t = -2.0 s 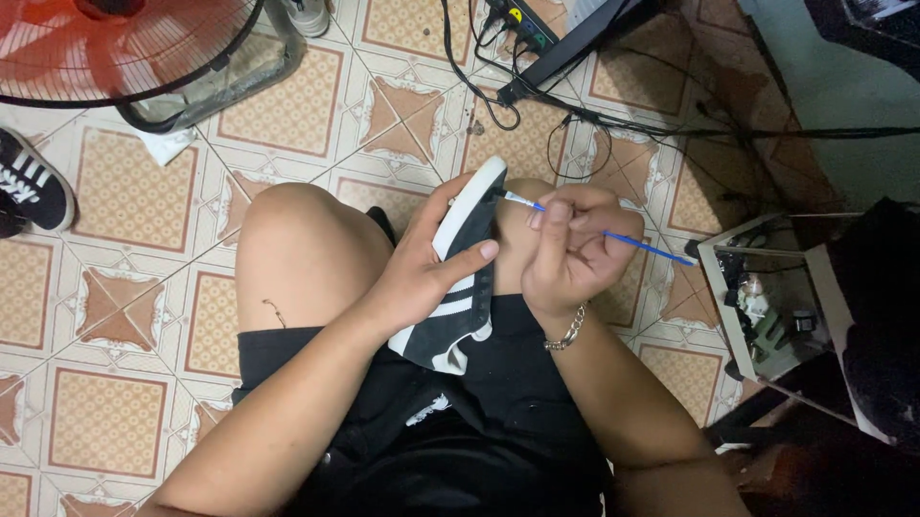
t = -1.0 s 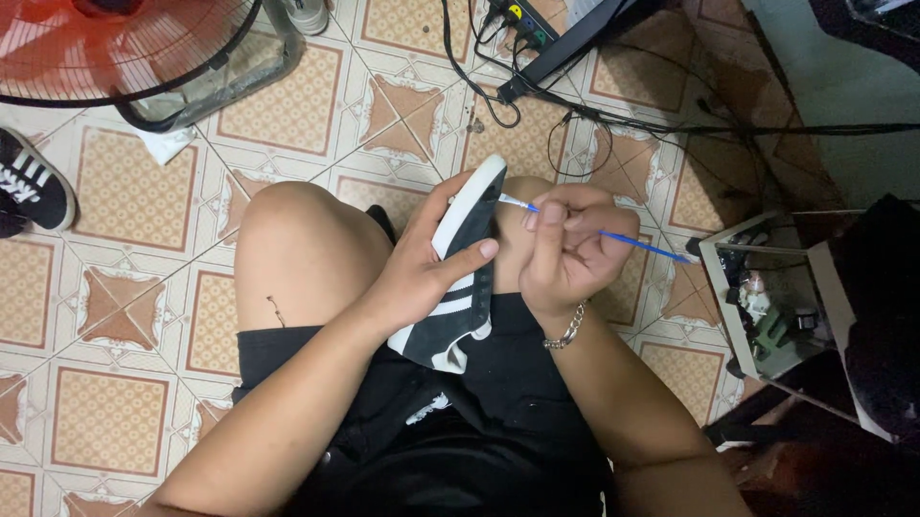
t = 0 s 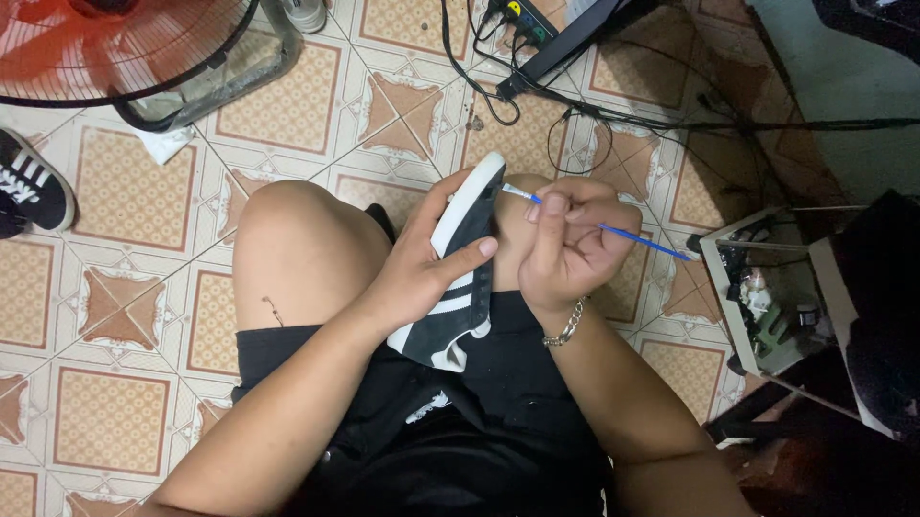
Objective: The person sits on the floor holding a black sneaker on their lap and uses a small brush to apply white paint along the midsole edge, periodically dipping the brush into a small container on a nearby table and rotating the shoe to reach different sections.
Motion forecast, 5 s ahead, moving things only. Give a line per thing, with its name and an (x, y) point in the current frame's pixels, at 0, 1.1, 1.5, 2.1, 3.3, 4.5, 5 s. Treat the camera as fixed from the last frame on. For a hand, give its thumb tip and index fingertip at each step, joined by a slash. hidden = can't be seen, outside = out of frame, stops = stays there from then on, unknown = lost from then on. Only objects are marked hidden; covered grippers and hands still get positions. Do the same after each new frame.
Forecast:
black sneaker with white stripes, unlaced: (456, 270) (456, 269) (456, 269) (456, 269) (455, 268) (429, 268) (444, 266)
small blue paintbrush: (595, 224) (597, 218) (602, 217) (593, 223) (602, 219) outside outside
left hand: (495, 246)/(477, 172) (496, 245)/(479, 171) (495, 245)/(478, 172) (496, 246)/(477, 172) (493, 241)/(477, 170) (428, 224)/(445, 228) (456, 220)/(466, 189)
right hand: (552, 197)/(578, 208) (556, 191)/(581, 202) (563, 192)/(587, 202) (549, 200)/(576, 209) (562, 193)/(585, 205) outside (903, 103)/(913, 144)

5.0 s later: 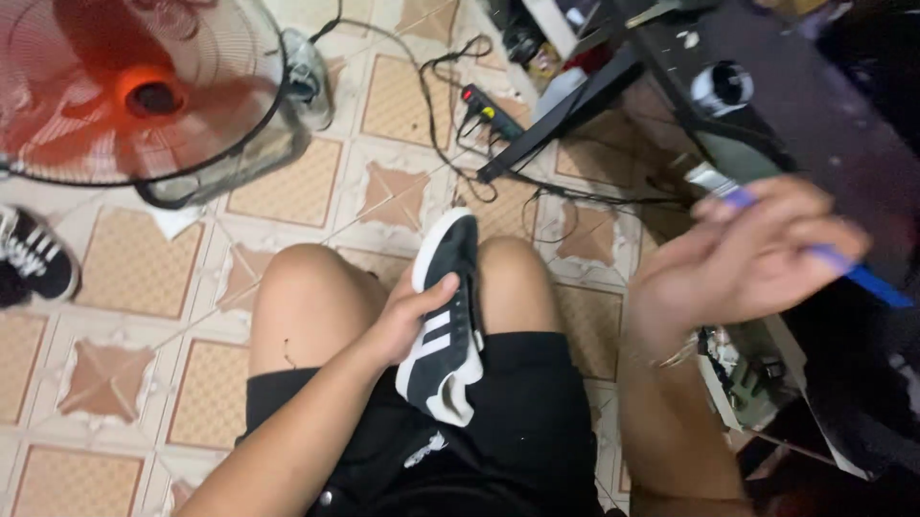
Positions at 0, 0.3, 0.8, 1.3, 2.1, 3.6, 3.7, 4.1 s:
black sneaker with white stripes, unlaced: (443, 319) (448, 314) (447, 316) (447, 317) (447, 318) (426, 327) stops
small blue paintbrush: (798, 237) (565, 272) (552, 266) (555, 268) (558, 267) (845, 216) (865, 174) (829, 104)
left hand: (454, 278)/(461, 253) (461, 277)/(465, 233) (463, 281)/(466, 234) (464, 282)/(468, 233) (465, 283)/(467, 234) (431, 283)/(447, 275) (428, 281)/(446, 275) (421, 280)/(439, 275)
right hand: (768, 192)/(781, 219) (541, 256)/(563, 264) (521, 249)/(542, 257) (523, 249)/(543, 256) (527, 250)/(547, 256) (821, 170)/(840, 197) (845, 126)/(870, 154) (765, 72)/(796, 98)

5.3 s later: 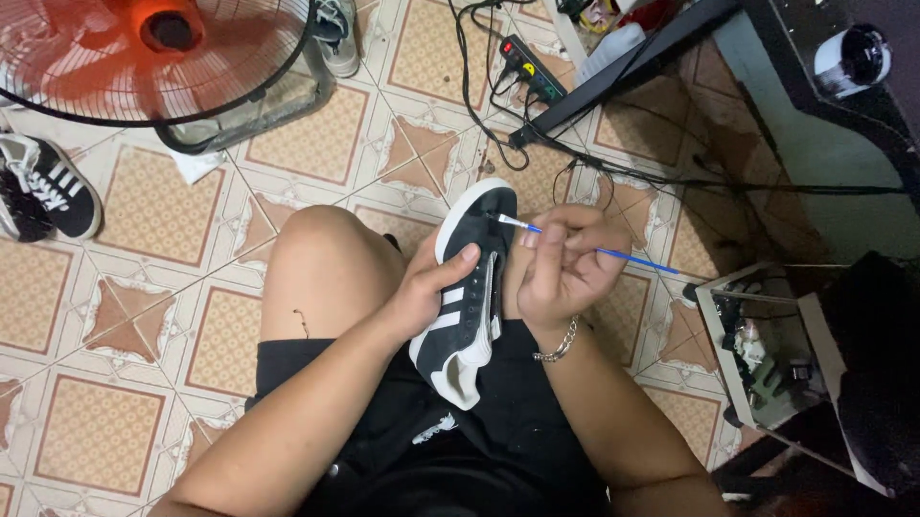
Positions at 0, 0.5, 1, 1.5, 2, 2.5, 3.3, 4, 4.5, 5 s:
black sneaker with white stripes, unlaced: (463, 294) (462, 294) (462, 294) (462, 294) (458, 290) (403, 252) (362, 235) (385, 289) (404, 270) (440, 284)
small blue paintbrush: (584, 246) (580, 243) (578, 241) (580, 243) (592, 240) (563, 230) (507, 257) (540, 257) (552, 245) (534, 205)
left hand: (475, 248)/(488, 225) (473, 249)/(486, 224) (474, 250)/(489, 228) (474, 249)/(487, 227) (464, 243)/(480, 225) (324, 216)/(425, 170) (245, 290)/(285, 163) (204, 397)/(317, 195) (121, 399)/(274, 231) (290, 308)/(385, 287)
right hand: (552, 224)/(575, 235) (549, 221)/(571, 233) (548, 221)/(569, 231) (549, 223)/(569, 234) (573, 221)/(594, 232) (567, 229)/(542, 209) (444, 286)/(477, 225) (488, 285)/(516, 275) (504, 287)/(527, 219) (545, 266)/(532, 170)

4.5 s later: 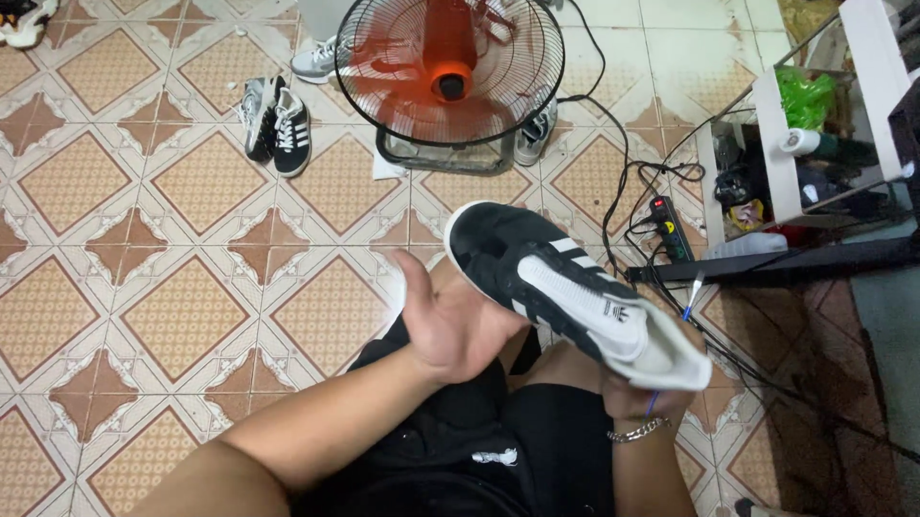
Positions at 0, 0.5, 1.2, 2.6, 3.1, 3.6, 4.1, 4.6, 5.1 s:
black sneaker with white stripes, unlaced: (568, 294) (581, 321) (567, 273) (479, 145) (494, 167) (591, 238) (606, 250) (589, 251) (622, 228)
small blue paintbrush: (674, 345) (681, 304) (677, 305) (685, 296) (709, 320) outside outside outside outside
left hand: (389, 263)/(521, 217) (470, 277)/(547, 298) (467, 291)/(533, 305) (376, 236)/(450, 194) (413, 232)/(482, 204) (533, 254)/(574, 251) (559, 281)/(587, 249) (527, 258)/(575, 255) (551, 239)/(597, 241)
right hand: (618, 357)/(657, 316) (675, 352)/(685, 280) (651, 290)/(680, 263) (645, 300)/(684, 276) (707, 314)/(720, 280) outside outside outside outside

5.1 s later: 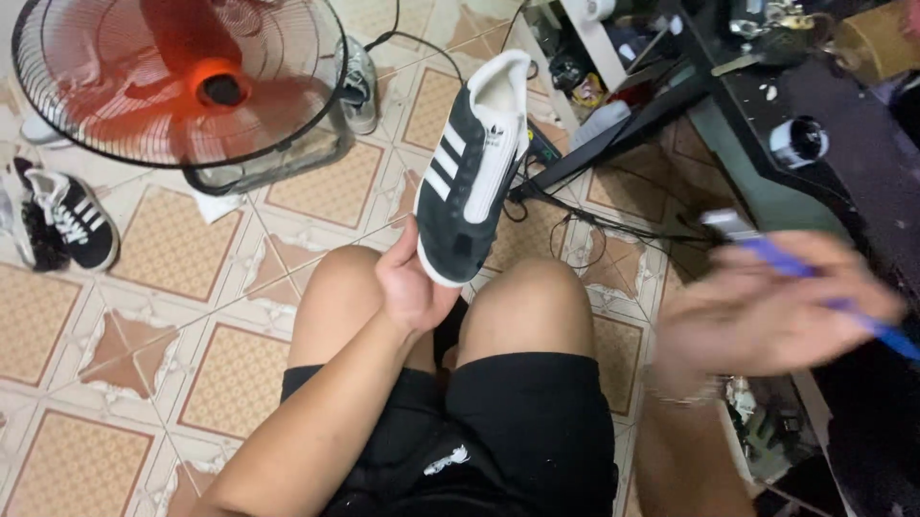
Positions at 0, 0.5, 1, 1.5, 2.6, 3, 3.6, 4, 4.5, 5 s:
black sneaker with white stripes, unlaced: (473, 169) (470, 158) (465, 165) (463, 165) (470, 169) (472, 172) (474, 170) (472, 172) (471, 170) (445, 161)
small blue paintbrush: (815, 284) (551, 280) (535, 290) (531, 291) (525, 295) (524, 294) (521, 298) (523, 299) (518, 301) (588, 287)
left hand: (408, 214)/(456, 193) (404, 214)/(445, 193) (403, 215)/(446, 200) (402, 217)/(445, 203) (401, 218)/(454, 204) (402, 219)/(450, 203) (404, 219)/(451, 204) (404, 219)/(450, 204) (405, 217)/(446, 205) (390, 210)/(439, 186)
right hand: (815, 270)/(805, 259) (529, 266)/(553, 272) (509, 273)/(534, 278) (505, 274)/(529, 281) (495, 275)/(518, 283) (496, 274)/(518, 283) (492, 280)/(515, 289) (492, 277)/(515, 286) (491, 280)/(514, 288) (576, 271)/(591, 279)

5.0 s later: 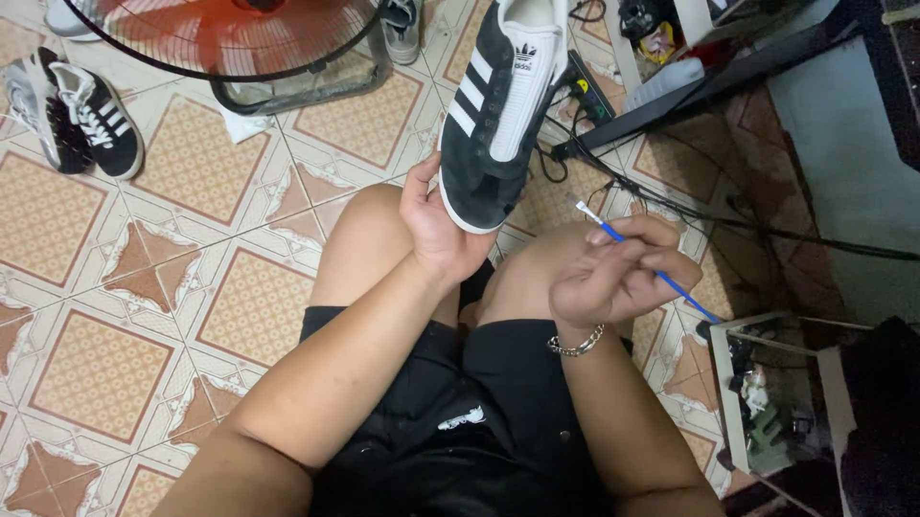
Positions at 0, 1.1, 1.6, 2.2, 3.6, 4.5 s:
black sneaker with white stripes, unlaced: (500, 106) (486, 89) (496, 102) (505, 108) (482, 144) (533, 118)
small blue paintbrush: (644, 260) (640, 247) (600, 269) (570, 272) outside (628, 228)
left hand: (433, 154)/(489, 134) (419, 151)/(474, 124) (428, 159)/(483, 136) (432, 159)/(484, 136) (416, 179)/(464, 159) (480, 169)/(510, 136)
right hand: (634, 241)/(648, 252) (632, 231)/(649, 241) (579, 244)/(607, 256) (531, 241)/(562, 257) outside (613, 215)/(636, 219)

